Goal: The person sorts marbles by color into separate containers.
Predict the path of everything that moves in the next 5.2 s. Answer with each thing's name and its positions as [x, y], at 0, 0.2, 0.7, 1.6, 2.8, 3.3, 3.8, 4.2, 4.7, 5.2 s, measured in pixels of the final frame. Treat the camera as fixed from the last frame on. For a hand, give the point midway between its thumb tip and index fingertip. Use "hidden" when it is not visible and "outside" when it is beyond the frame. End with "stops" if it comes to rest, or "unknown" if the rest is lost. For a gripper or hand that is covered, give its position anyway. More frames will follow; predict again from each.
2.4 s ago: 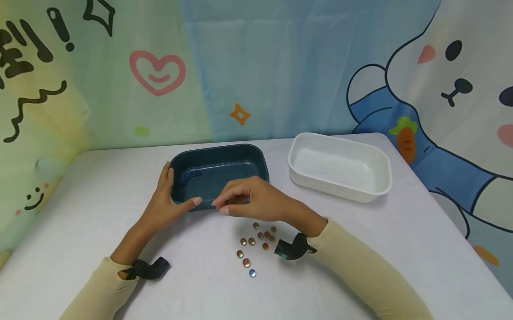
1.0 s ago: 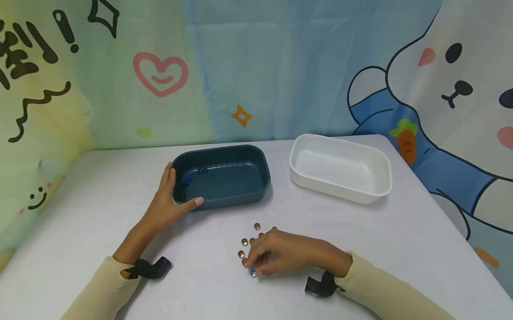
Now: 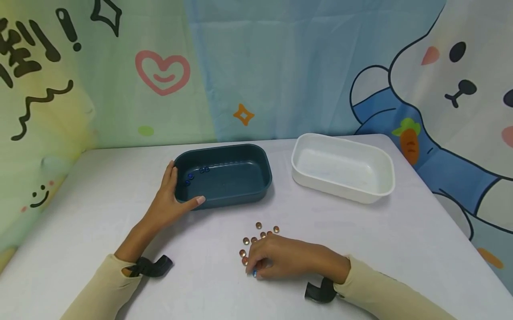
blue glass marble: [255, 274] hidden hidden [256, 221] hidden hidden hidden hidden hidden hidden
right hand: [258, 271] [259, 271] [259, 266] [261, 221] [258, 166] [256, 158] [255, 148] stops

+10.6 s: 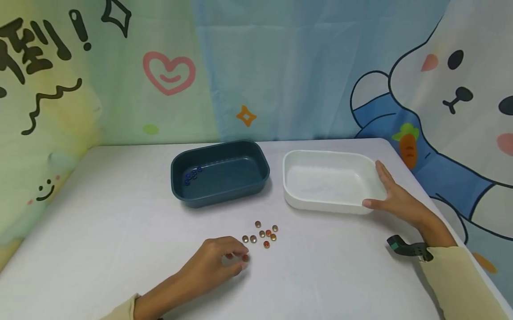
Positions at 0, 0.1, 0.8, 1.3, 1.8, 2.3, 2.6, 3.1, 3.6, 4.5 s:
amber glass marble: [245, 259] [245, 259] [246, 259] [246, 262] [254, 248] [258, 229] [262, 220] [272, 204] [284, 191] [292, 169]
left hand: [254, 256] [256, 257] [256, 259] [256, 261] [262, 248] [265, 229] [268, 219] [279, 202] [290, 190] [297, 169]

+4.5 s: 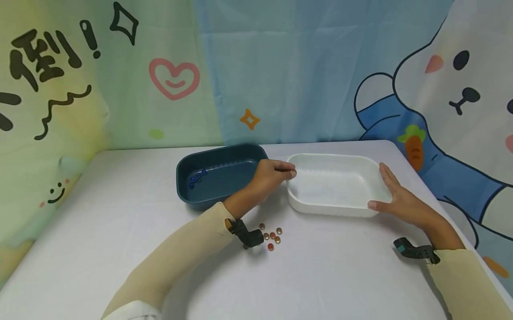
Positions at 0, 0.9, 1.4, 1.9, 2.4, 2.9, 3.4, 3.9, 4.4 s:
left hand: [301, 171] [301, 162] [300, 168] [299, 173] [288, 189] [277, 208] [260, 214] [253, 230] [250, 241]

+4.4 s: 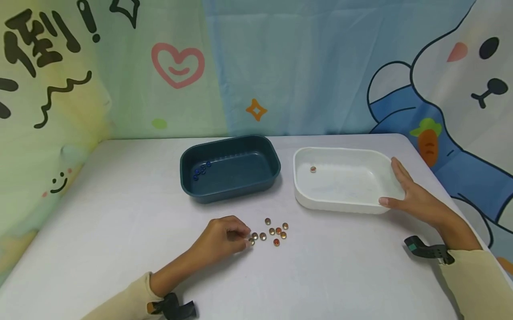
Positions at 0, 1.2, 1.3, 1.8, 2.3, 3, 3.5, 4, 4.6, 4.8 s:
amber glass marble: [251, 242] hidden hidden hidden [263, 223] [277, 200] [291, 185] [301, 182] [305, 172] [304, 166]
left hand: [256, 238] [260, 234] [260, 233] [262, 233] [269, 222] [284, 199] [297, 184] [307, 181] [311, 171] [311, 167]

